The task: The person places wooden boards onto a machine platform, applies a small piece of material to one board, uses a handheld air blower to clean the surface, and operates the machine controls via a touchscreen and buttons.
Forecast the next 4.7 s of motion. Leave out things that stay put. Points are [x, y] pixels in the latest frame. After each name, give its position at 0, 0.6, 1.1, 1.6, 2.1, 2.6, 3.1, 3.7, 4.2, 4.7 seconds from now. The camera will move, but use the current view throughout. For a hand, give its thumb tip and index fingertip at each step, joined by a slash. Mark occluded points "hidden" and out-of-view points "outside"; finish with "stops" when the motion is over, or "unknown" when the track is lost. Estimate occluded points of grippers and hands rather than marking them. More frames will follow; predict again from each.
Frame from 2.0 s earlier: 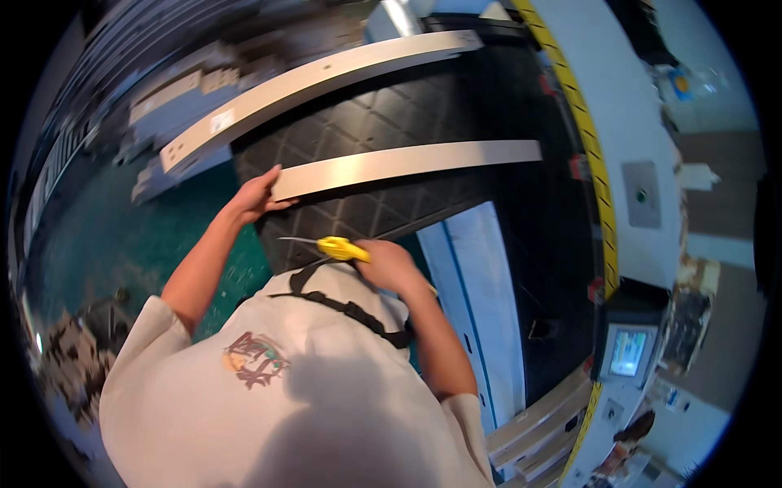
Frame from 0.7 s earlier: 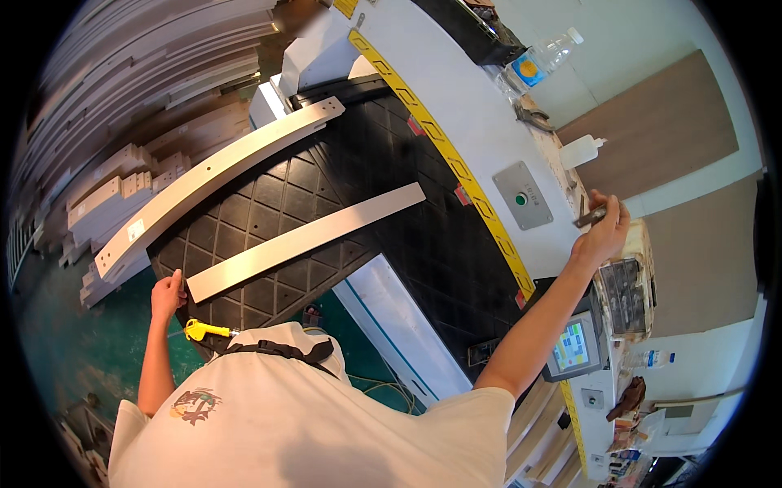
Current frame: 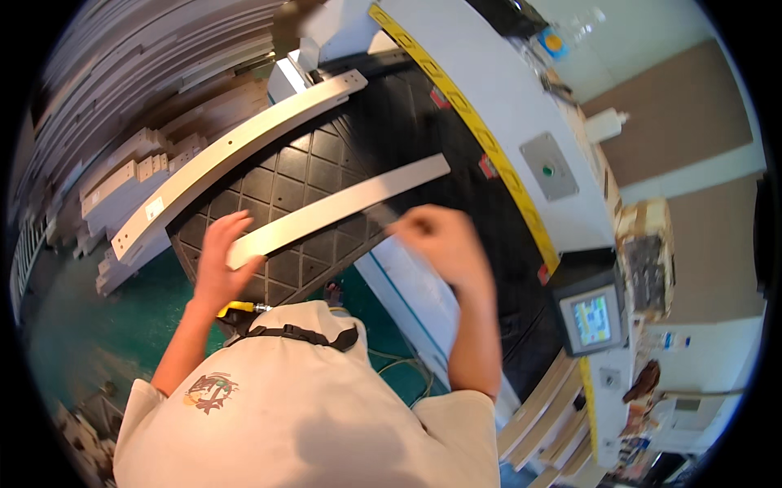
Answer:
light wooden board with label: [338, 205] [338, 205] [338, 205] [338, 205] [338, 205] [338, 205] [338, 205] [331, 208] [328, 198] [316, 208]
small dark blade case: [389, 218] [339, 298] [340, 298] [326, 330] [329, 315] [322, 296] [331, 264] [593, 162] hidden hidden
left hand: [257, 250]/[250, 225] [322, 286]/[326, 269] [332, 305]/[338, 289] [321, 340]/[321, 323] [325, 324]/[321, 306] [323, 305]/[319, 288] [317, 282]/[316, 266] [260, 257]/[259, 236] [249, 248]/[249, 230] [267, 253]/[260, 229]
right hand: [401, 226]/[409, 230] [354, 296]/[350, 294] [349, 306]/[358, 301] [332, 343]/[339, 343] [350, 322]/[335, 313] [333, 306]/[322, 305] [352, 273]/[344, 271] [600, 142]/[595, 144] [332, 203]/[333, 211] [244, 228]/[243, 238]

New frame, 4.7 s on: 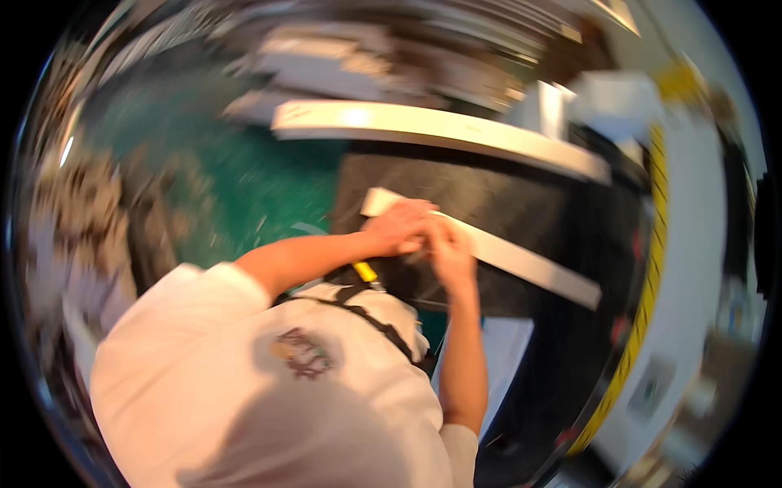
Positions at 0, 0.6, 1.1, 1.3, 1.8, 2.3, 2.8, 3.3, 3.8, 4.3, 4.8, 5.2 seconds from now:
light wooden board with label: [491, 249] [473, 248] [471, 248] [470, 247] [473, 247] [498, 249] [499, 250] [506, 261] [506, 261] [494, 248] [464, 260] [455, 257]
yellow air blow gun: [364, 270] [364, 270] [364, 270] [364, 270] [364, 270] [364, 270] [364, 270] [358, 260] [400, 272] [409, 317] [476, 312] [510, 325]
small thin metal blade: hidden [394, 197] [396, 196] [398, 196] [395, 197] [515, 289] [641, 400] [664, 427] [664, 427] hidden hidden hidden
left hand: [420, 243]/[433, 219] [433, 252]/[440, 234] [433, 252]/[441, 232] [433, 253]/[441, 232] [434, 257]/[444, 234] [431, 250]/[439, 228] [411, 235]/[424, 220] [345, 265]/[362, 255] [395, 270]/[415, 277] [370, 218]/[384, 196] [339, 208]/[332, 234] [333, 208]/[321, 218]
right hand: [432, 221]/[421, 225] [391, 191]/[390, 189] [391, 187]/[393, 187] [393, 189]/[394, 188] [390, 191]/[391, 190] [398, 193]/[393, 185] [651, 386]/[656, 390] [656, 430]/[665, 435] [397, 295]/[394, 261] [414, 338]/[416, 316] [479, 328]/[476, 325] [501, 346]/[501, 338]

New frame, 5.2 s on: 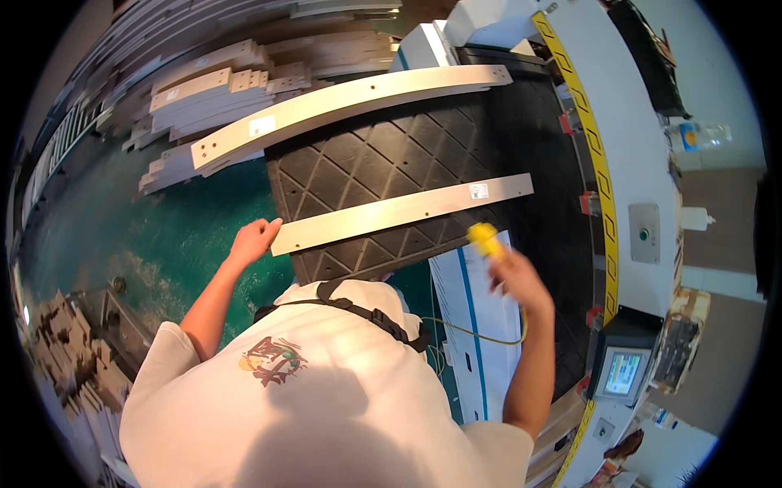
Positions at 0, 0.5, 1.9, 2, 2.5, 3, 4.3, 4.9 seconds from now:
light wooden board with label: [406, 209] [408, 206] [419, 427] [431, 429] [468, 459] [498, 465] [534, 453] [537, 451]
yellow air blow gun: [486, 240] [559, 264] outside outside outside outside [390, 466] [424, 443]
left hand: [277, 220]/[271, 236] [362, 233]/[361, 204] [414, 437]/[437, 441] [421, 451]/[439, 456] [457, 482]/[456, 482] [488, 471]/[489, 474] [525, 453]/[530, 445] [455, 342]/[459, 333]
right hand: [490, 261]/[485, 256] [546, 277]/[557, 262] outside outside outside outside [405, 458]/[406, 454] [415, 455]/[414, 447]

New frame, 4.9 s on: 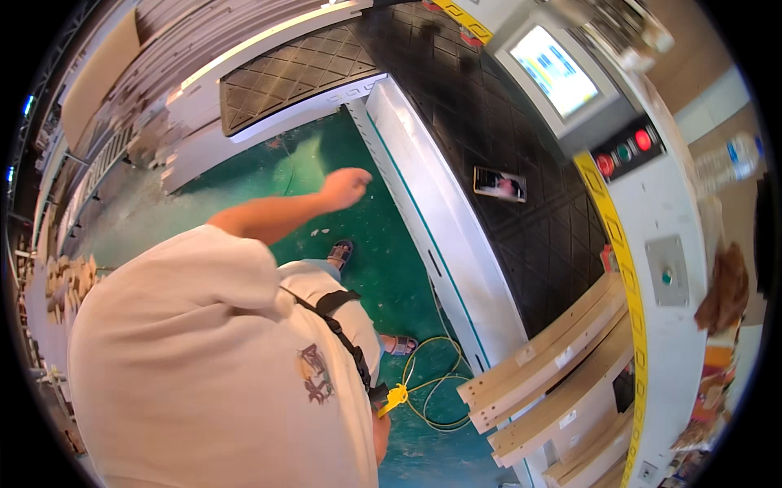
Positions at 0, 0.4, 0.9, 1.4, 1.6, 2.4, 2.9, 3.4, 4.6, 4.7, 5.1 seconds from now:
light wooden board with drilled end holes: [250, 46] [250, 46] [281, 29] [269, 36] [267, 31] [265, 53] [263, 54] [267, 61] [246, 55] [248, 54] [253, 57]
yellow air blow gun: [395, 398] [394, 311] [426, 158] [347, 87] [330, 75] [399, 40] [376, 45] [312, 62] [221, 91] stops
left hand: [362, 185]/[368, 178] [265, 105]/[268, 98] [265, 43]/[263, 28] [261, 55]/[262, 40] [266, 59]/[263, 40] [275, 94]/[273, 77] [276, 93]/[274, 78] [282, 93]/[278, 76] [221, 137]/[215, 118] [221, 137]/[216, 118] [217, 143]/[224, 133]
right hand: [372, 407]/[375, 398] [364, 323]/[375, 319] [409, 157]/[405, 156] [339, 90]/[330, 96] [334, 79]/[317, 82] [395, 40]/[402, 44] [375, 45]/[378, 51] [311, 60]/[318, 63] [222, 86]/[228, 88] [223, 87]/[228, 89] [226, 79]/[230, 85]

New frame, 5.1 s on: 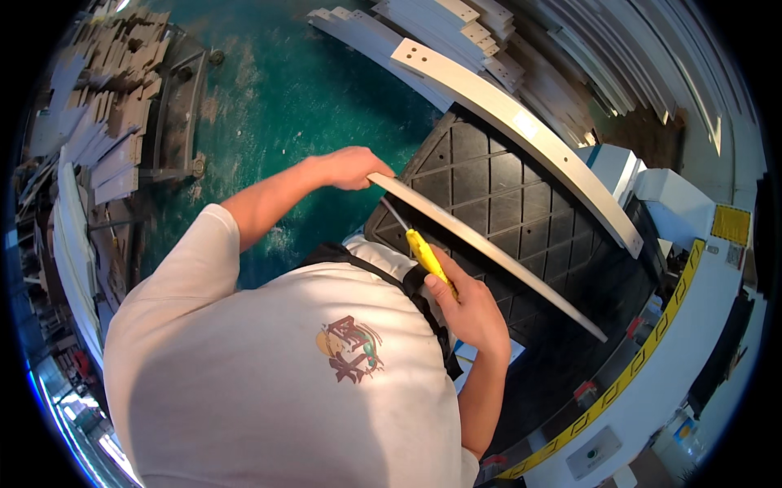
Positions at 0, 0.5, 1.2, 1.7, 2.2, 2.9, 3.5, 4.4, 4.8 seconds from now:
light wooden board with drilled end holes: [499, 254] [505, 238] [501, 236] [489, 257] [491, 272] [519, 275] [515, 256] [525, 259] [515, 244]
yellow air blow gun: [423, 254] [435, 268] [536, 323] [499, 338] [546, 364] [488, 335] [523, 330] [546, 333] [470, 267]
left hand: [365, 186]/[386, 176] [394, 169]/[404, 146] [506, 263]/[524, 233] [433, 246]/[458, 220] [426, 242]/[453, 219] [467, 238]/[481, 226] [432, 210]/[459, 192] [476, 241]/[501, 222] [412, 200]/[430, 165]
right hand: [430, 275]/[435, 246] [444, 293]/[448, 265] [530, 337]/[534, 322] [507, 354]/[506, 338] [540, 372]/[543, 362] [469, 345]/[473, 326] [517, 344]/[501, 330] [537, 346]/[528, 348] [468, 290]/[468, 294]

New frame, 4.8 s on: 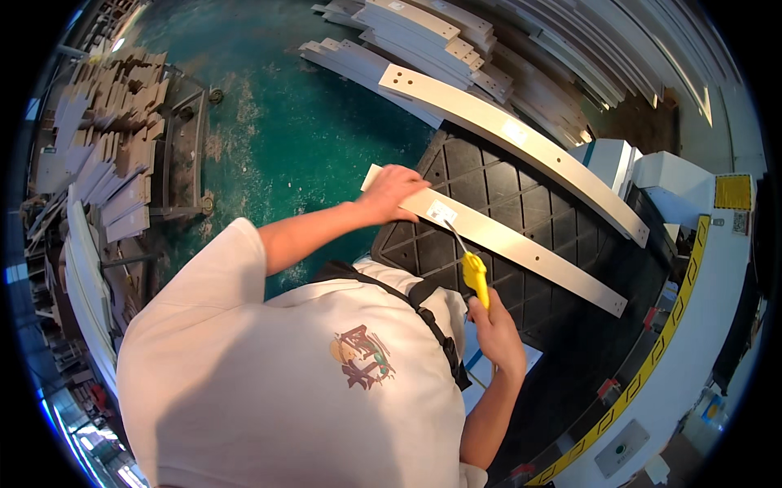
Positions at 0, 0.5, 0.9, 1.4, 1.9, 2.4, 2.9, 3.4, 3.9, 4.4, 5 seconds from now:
light wooden board with drilled end holes: [513, 245] [531, 240] [569, 247] [587, 258] stops
yellow air blow gun: [475, 276] [466, 265] [484, 302] [498, 315] [513, 339] [506, 341] [522, 360] [557, 404] [573, 442] [575, 447] [582, 459]
left hand: [415, 218]/[428, 183] [403, 193]/[412, 162] [462, 200]/[481, 178] [493, 212]/[510, 195] [502, 198]/[515, 183] [500, 202]/[513, 188] [499, 204]/[511, 190] stops
right hand: [475, 297]/[477, 302] [461, 285]/[457, 278] [467, 319]/[463, 308] [481, 332]/[476, 318] [495, 352]/[496, 338] [488, 353]/[488, 339] [502, 369]/[506, 354] [529, 409]/[546, 394] [549, 437]/[569, 428] [555, 440]/[573, 432] [570, 444]/[585, 442]

